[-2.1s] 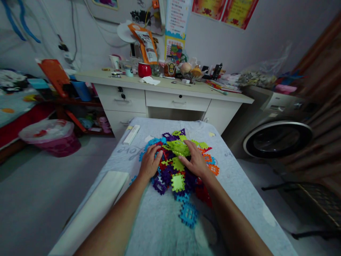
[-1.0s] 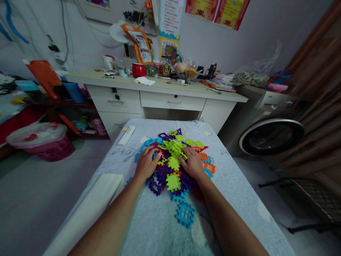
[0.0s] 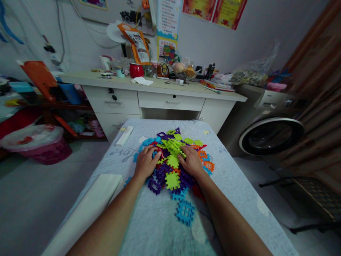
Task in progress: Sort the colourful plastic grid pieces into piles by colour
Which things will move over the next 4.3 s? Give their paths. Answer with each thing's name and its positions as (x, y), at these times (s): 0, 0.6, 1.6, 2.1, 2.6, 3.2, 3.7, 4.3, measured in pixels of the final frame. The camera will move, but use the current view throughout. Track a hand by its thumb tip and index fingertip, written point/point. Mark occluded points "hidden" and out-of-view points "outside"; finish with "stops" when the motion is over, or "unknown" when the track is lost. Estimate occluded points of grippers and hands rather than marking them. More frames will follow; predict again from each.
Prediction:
left hand: (159, 153)/(158, 150) (159, 152)/(158, 149) (164, 152)/(165, 146) (165, 173)/(160, 148) (169, 172)/(165, 145) (156, 180)/(153, 153) (155, 183)/(153, 154) (159, 158)/(158, 140)
right hand: (178, 156)/(179, 148) (179, 155)/(179, 148) (182, 161)/(175, 150) (189, 171)/(194, 151) (176, 163)/(178, 146) (179, 138)/(178, 134) (167, 145)/(169, 138) (175, 155)/(172, 147)

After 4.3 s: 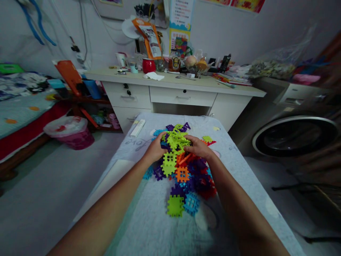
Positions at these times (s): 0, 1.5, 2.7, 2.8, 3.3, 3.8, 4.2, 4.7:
pile of colourful plastic grid pieces: (180, 161) (186, 166) (182, 166) (181, 166) (182, 167) (177, 165) stops
left hand: (168, 151)/(167, 133) (187, 140)/(182, 128) (171, 153)/(171, 138) (170, 159)/(170, 143) (172, 179)/(168, 152) (171, 166)/(165, 149) (164, 160)/(162, 150) (169, 189)/(162, 156)
right hand: (184, 149)/(180, 140) (207, 153)/(205, 147) (206, 154)/(204, 149) (207, 153)/(206, 147) (198, 151)/(198, 145) (178, 147)/(176, 142) (189, 132)/(190, 130) (182, 142)/(183, 132)

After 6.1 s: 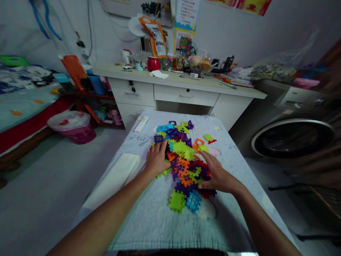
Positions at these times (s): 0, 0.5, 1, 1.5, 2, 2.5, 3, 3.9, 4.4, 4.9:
pile of colourful plastic grid pieces: (182, 160) (182, 154) (182, 153) (181, 153) (183, 155) (184, 153) (185, 156) (184, 155) (182, 154) (182, 146)
left hand: (170, 160)/(167, 141) (174, 154)/(172, 140) (166, 136)/(169, 132) (174, 129)/(165, 121) (187, 138)/(184, 131) (193, 164)/(200, 153) (187, 160)/(187, 138) (177, 153)/(174, 138) (175, 211)/(178, 168) (179, 168)/(178, 153)
right hand: (197, 186)/(199, 152) (196, 169)/(195, 150) (200, 153)/(201, 148) (203, 150)/(204, 148) (203, 150)/(203, 147) (206, 150)/(205, 147) (209, 149)/(208, 146) (203, 157)/(204, 145) (202, 194)/(204, 162) (196, 165)/(196, 150)

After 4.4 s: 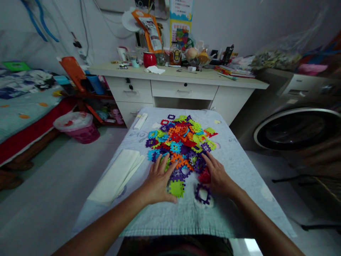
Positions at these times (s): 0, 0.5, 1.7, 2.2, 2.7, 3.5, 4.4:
pile of colourful plastic grid pieces: (180, 148) (180, 141) (180, 140) (180, 140) (179, 139) (183, 145) (183, 147)
left hand: (174, 202)/(177, 162) (177, 161)/(176, 148) (170, 167)/(166, 146) (171, 162)/(170, 149) (169, 162)/(170, 157) (176, 138)/(173, 127) (162, 136)/(159, 132)
right hand: (200, 186)/(202, 155) (194, 158)/(194, 143) (198, 184)/(194, 171) (198, 158)/(192, 152) (201, 128)/(199, 124) (195, 133)/(195, 128) (193, 130)/(194, 122)

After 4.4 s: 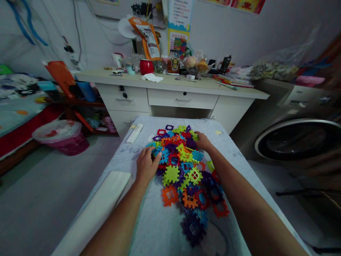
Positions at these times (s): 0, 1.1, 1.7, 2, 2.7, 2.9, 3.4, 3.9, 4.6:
pile of colourful plastic grid pieces: (184, 165) (183, 165) (183, 170) (180, 170) (181, 171) (181, 171) (180, 175) (184, 179) (184, 176)
left hand: (159, 153)/(156, 148) (158, 151)/(157, 147) (157, 150)/(157, 148) (156, 150)/(156, 148) (156, 149)/(156, 148) (156, 149)/(156, 148) (154, 148)/(154, 146) (157, 150)/(156, 146) (159, 152)/(158, 146)

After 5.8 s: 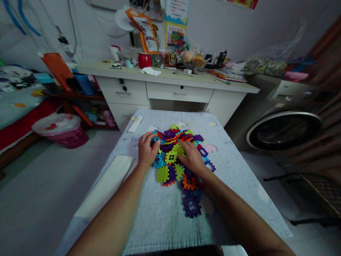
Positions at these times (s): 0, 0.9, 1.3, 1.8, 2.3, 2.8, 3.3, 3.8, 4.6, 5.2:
pile of colourful plastic grid pieces: (178, 155) (178, 156) (178, 153) (174, 150) (176, 151) (177, 149) (176, 148) (177, 145) (175, 148) (172, 151)
left hand: (158, 141)/(157, 137) (197, 222)/(202, 188) (196, 190)/(201, 177) (188, 151)/(190, 145) (167, 178)/(163, 150) (176, 178)/(175, 156) (174, 175)/(177, 157) (174, 149)/(177, 137) (158, 132)/(156, 130) (159, 132)/(158, 130)
right hand: (179, 155)/(178, 143) (204, 194)/(205, 161) (202, 177)/(201, 164) (196, 150)/(194, 144) (209, 182)/(206, 166) (194, 173)/(191, 156) (186, 172)/(183, 155) (186, 150)/(185, 138) (186, 123)/(188, 121) (174, 131)/(175, 132)

